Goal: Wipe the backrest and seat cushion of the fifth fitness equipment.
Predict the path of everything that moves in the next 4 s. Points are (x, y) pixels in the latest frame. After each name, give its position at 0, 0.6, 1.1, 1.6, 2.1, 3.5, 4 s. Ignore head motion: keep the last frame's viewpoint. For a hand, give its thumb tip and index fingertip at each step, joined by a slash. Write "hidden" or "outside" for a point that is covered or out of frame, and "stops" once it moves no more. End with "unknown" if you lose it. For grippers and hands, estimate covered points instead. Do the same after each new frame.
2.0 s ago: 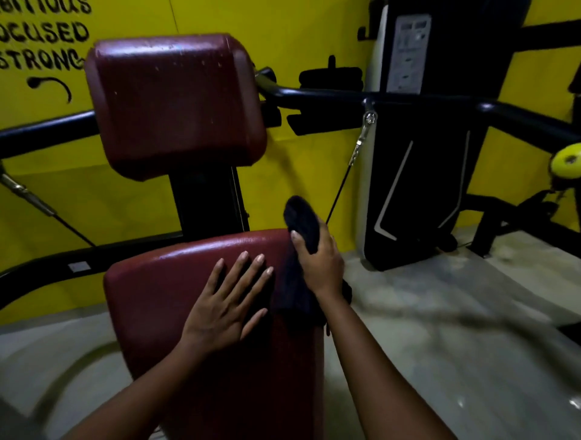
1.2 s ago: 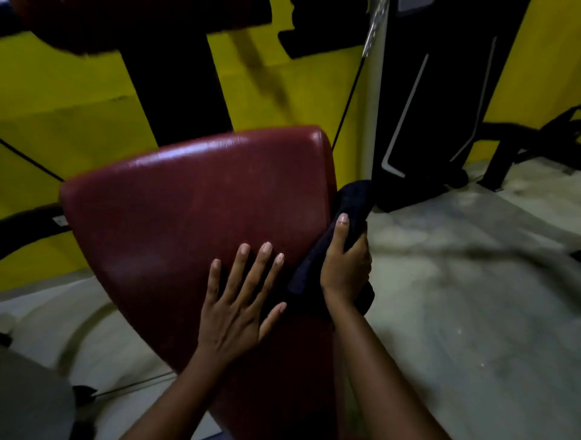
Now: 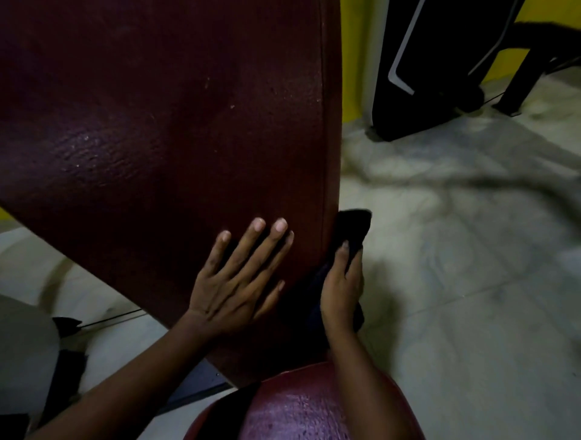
dark navy cleaning cloth: (324, 277) (327, 296) (239, 378) outside outside (94, 271) (163, 325)
left hand: (278, 269)/(287, 230) (280, 286)/(290, 246) (194, 308)/(206, 262) outside outside (9, 244)/(92, 226) (145, 321)/(180, 308)
right hand: (342, 245)/(356, 242) (347, 266)/(353, 262) (216, 315)/(229, 292) outside outside (151, 289)/(113, 259) (163, 295)/(130, 271)

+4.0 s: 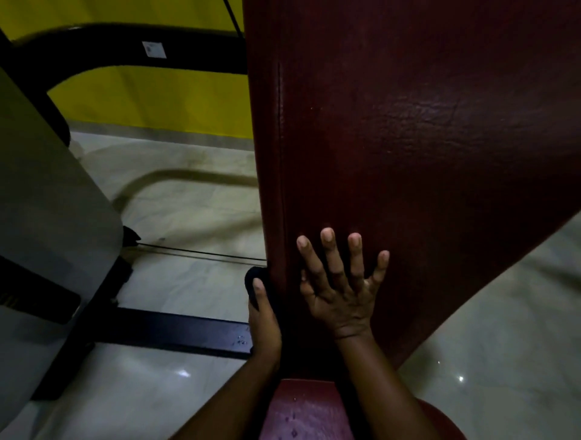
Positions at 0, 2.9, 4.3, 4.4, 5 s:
dark navy cleaning cloth: (261, 286) (369, 335) outside outside outside
left hand: (260, 278)/(270, 276) (312, 258)/(280, 218) outside outside outside
right hand: (304, 266)/(305, 235) (397, 323)/(422, 345) outside outside outside

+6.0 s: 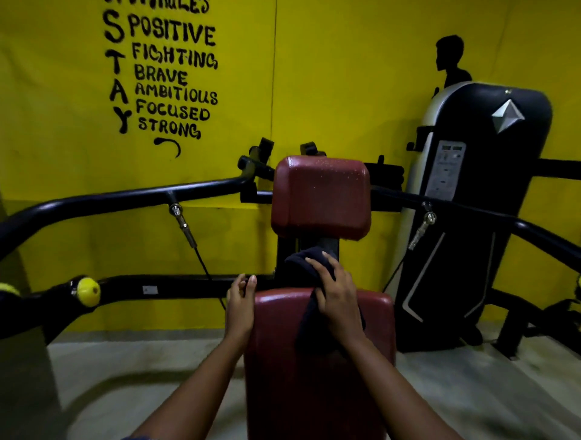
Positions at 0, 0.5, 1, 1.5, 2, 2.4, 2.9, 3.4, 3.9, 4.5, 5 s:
dark navy cleaning cloth: (318, 298) (296, 205) (316, 172) (338, 178) (340, 180) (358, 216) (356, 205) (316, 231) (331, 217) (322, 192) (345, 196)
left hand: (251, 277)/(244, 273) (242, 182)/(255, 184) (272, 153)/(286, 165) (282, 159)/(282, 165) (289, 160)/(279, 167) (296, 167)/(278, 164) (293, 172)/(276, 165) (284, 173)/(280, 172) (275, 174)/(275, 173) (270, 182)/(276, 190) (269, 183)/(280, 198)
right hand: (315, 286)/(310, 256) (271, 207)/(268, 188) (296, 146)/(305, 146) (318, 155)/(323, 144) (323, 154)/(330, 147) (358, 190)/(378, 189) (359, 176)/(380, 176) (317, 208)/(326, 222) (321, 199)/(340, 193) (299, 178)/(311, 154) (330, 173)/(346, 159)

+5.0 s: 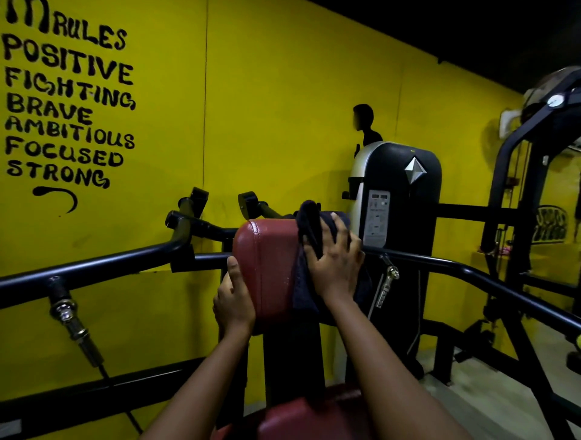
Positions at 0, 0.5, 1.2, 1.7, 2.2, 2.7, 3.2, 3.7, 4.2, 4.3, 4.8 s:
dark navy cleaning cloth: (325, 265) (290, 331) outside hidden hidden hidden hidden outside outside outside outside
left hand: (228, 258)/(238, 272) (236, 290)/(235, 291) outside unknown
right hand: (306, 239)/(320, 219) (291, 333)/(281, 286) outside unknown

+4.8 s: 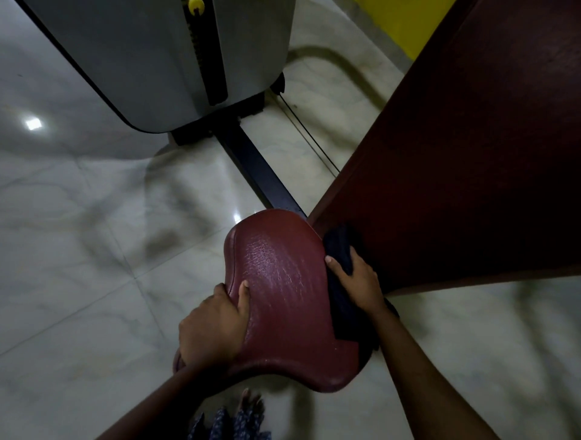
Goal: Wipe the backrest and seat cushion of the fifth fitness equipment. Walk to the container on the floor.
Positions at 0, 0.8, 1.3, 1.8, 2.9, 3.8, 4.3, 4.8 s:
dark navy cleaning cloth: (348, 286) (360, 336) (297, 368) (251, 357) (317, 272) (221, 376) outside outside
left hand: (248, 280)/(229, 290) (245, 283)/(227, 298) (240, 283)/(225, 291) (238, 288)/(248, 300) (246, 294)/(229, 296) (208, 314)/(224, 304) outside/(26, 348) outside
right hand: (326, 256)/(334, 244) (361, 295)/(368, 289) (337, 355)/(350, 393) (237, 325)/(266, 305) (296, 248)/(308, 222) (214, 366)/(247, 313) outside unknown

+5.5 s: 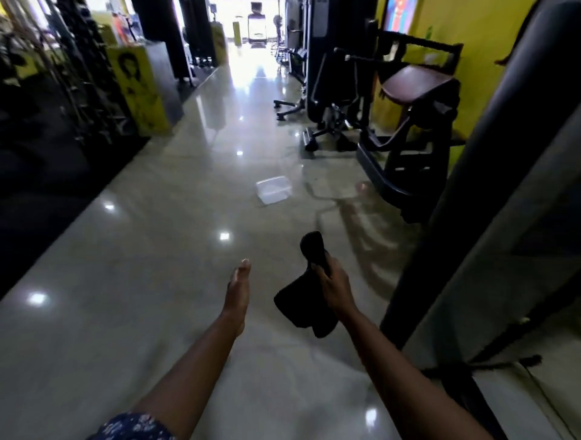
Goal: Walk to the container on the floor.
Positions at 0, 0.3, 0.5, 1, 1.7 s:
dark navy cleaning cloth: (309, 290) (272, 222) (267, 192) (268, 154) (264, 127)
left hand: (245, 259)/(244, 256) (227, 206)/(226, 207) (226, 176)/(226, 180) (238, 136)/(239, 140) (253, 113)/(254, 118)
right hand: (311, 262)/(311, 254) (273, 206)/(273, 199) (269, 177)/(269, 174) (268, 141)/(269, 140) (269, 123)/(269, 121)

